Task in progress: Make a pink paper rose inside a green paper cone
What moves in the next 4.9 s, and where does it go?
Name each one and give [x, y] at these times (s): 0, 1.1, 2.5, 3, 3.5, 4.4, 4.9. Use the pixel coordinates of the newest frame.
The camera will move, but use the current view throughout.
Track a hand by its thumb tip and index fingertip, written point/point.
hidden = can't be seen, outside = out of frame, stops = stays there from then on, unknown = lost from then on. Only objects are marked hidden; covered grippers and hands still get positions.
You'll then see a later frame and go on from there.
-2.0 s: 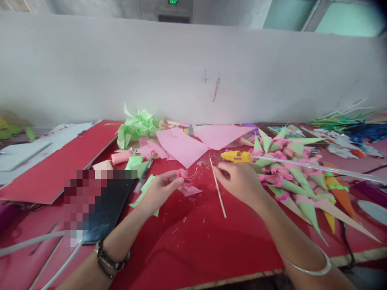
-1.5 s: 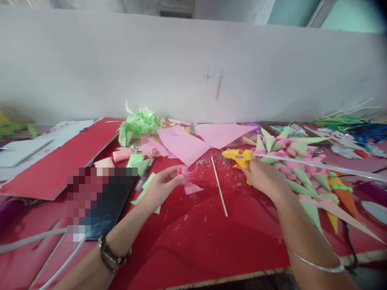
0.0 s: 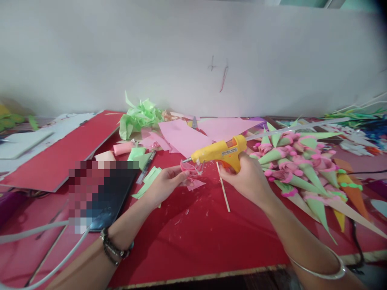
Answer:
yellow hot glue gun: [225, 151] [226, 151] [226, 151] [226, 150] [253, 147] [251, 157] [254, 159]
pink paper rose: [190, 168] [187, 165] [188, 165] [190, 166] [185, 163] [177, 158] [175, 156]
left hand: [190, 172]/[192, 178] [188, 170]/[189, 174] [188, 172]/[188, 164] [189, 174]/[186, 165] [187, 170]/[184, 169] [180, 162]/[175, 164] [178, 160]/[171, 162]
right hand: [222, 166]/[229, 165] [227, 166]/[231, 166] [231, 164]/[232, 163] [230, 163]/[232, 161] [252, 155]/[258, 155] [246, 162]/[255, 171] [230, 175]/[232, 177]

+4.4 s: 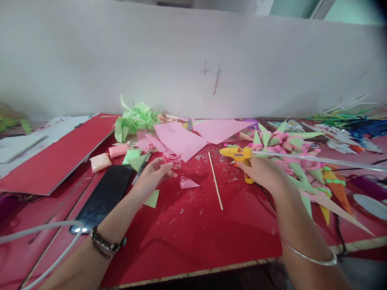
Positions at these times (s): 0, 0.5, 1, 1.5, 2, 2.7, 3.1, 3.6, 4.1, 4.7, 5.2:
pink paper rose: [171, 159] [170, 157] [172, 158] [173, 160] [177, 169] [178, 181] [177, 182] [178, 182] [179, 182] [185, 185] [189, 185]
small pink paper petal: [189, 184] [189, 184] [192, 177] [194, 170] [193, 170] [192, 188] [191, 193] [196, 181] [196, 174] [190, 187] hidden
left hand: [174, 163]/[169, 165] [172, 161]/[166, 163] [175, 163]/[169, 165] [176, 164]/[171, 165] [174, 172]/[171, 172] [174, 177]/[175, 176] [170, 177]/[171, 177] [171, 180]/[172, 179] [172, 179]/[173, 179] [177, 181]/[176, 181] [177, 187]/[178, 187]
right hand: [238, 162]/[247, 170] [222, 174]/[225, 177] [185, 185]/[181, 184] [194, 174]/[197, 168] [203, 174]/[199, 175] [201, 181]/[201, 182] [194, 192]/[192, 192] [206, 180]/[195, 185] [203, 176]/[199, 180] [195, 184]/[193, 186] [198, 181]/[194, 181]

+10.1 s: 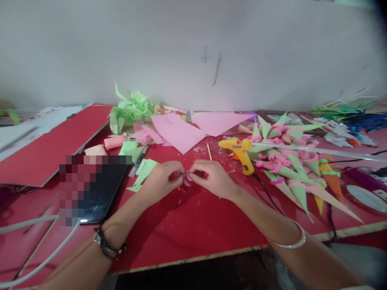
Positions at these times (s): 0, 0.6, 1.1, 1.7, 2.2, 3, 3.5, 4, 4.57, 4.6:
pink paper rose: [187, 179] [187, 178] [188, 176] [188, 172] [183, 172] [179, 177] [179, 181] [179, 180] [181, 176] [181, 176]
left hand: [180, 176]/[181, 179] [181, 176]/[184, 177] [181, 175]/[185, 176] [181, 174]/[184, 174] [191, 185]/[188, 149] [187, 185]/[189, 155] [187, 182]/[185, 156] [188, 183]/[186, 154] [192, 186]/[187, 149] [192, 186]/[187, 149]
right hand: [191, 175]/[191, 180] [191, 175]/[191, 179] [191, 175]/[192, 180] [193, 173]/[191, 175] [194, 178]/[187, 179] [195, 179]/[191, 160] [183, 199]/[180, 168] [187, 192]/[181, 167] [191, 179]/[189, 177] [191, 178]/[189, 176]

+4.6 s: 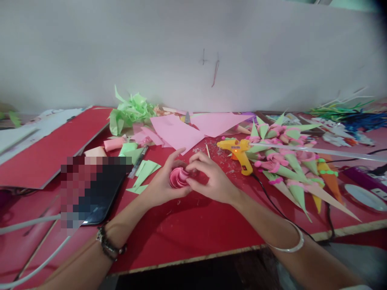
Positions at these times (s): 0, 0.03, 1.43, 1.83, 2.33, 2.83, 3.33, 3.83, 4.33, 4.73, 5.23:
pink paper rose: [180, 177] [180, 177] [188, 166] [193, 161] [192, 161] [191, 162] [188, 160] [191, 161] [193, 157] stops
left hand: [191, 186]/[186, 150] [191, 187]/[185, 150] [148, 161]/[141, 143] [187, 157]/[188, 150] [181, 159]/[185, 159] [183, 164]/[187, 164] [180, 159]/[182, 161] [183, 163]/[188, 160] [179, 165]/[189, 158] [172, 159]/[180, 164] [185, 168]/[188, 160]
right hand: [189, 179]/[187, 178] [190, 178]/[188, 177] [194, 165]/[194, 168] [196, 162]/[196, 163] [197, 161]/[197, 163] [197, 161]/[197, 163] [195, 167]/[194, 162] [195, 166]/[195, 165] [198, 162]/[197, 163] stops

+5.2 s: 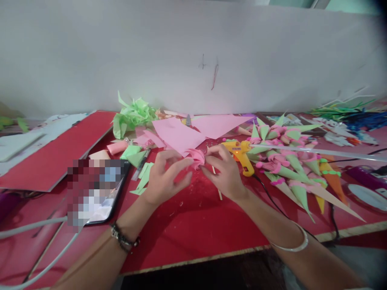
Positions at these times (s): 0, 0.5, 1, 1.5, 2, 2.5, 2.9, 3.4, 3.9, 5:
pink paper rose: [195, 159] [195, 160] [195, 161] [191, 161] [190, 163] [192, 165] [193, 167] [193, 168] [189, 168] [184, 176]
left hand: [187, 170]/[191, 162] [184, 168]/[189, 162] [184, 167]/[189, 163] [183, 166]/[185, 164] [184, 166]/[185, 165] [186, 168]/[187, 168] [189, 170]/[190, 172] [188, 171]/[191, 171] [197, 181]/[191, 148] [165, 169]/[159, 158]
right hand: [202, 164]/[201, 166] [203, 166]/[198, 168] [202, 167]/[197, 170] [199, 169]/[197, 164] [198, 171]/[195, 167] [198, 169]/[195, 169] [198, 169]/[198, 173] [198, 168]/[198, 172] [196, 172]/[194, 174] [208, 169]/[218, 174]

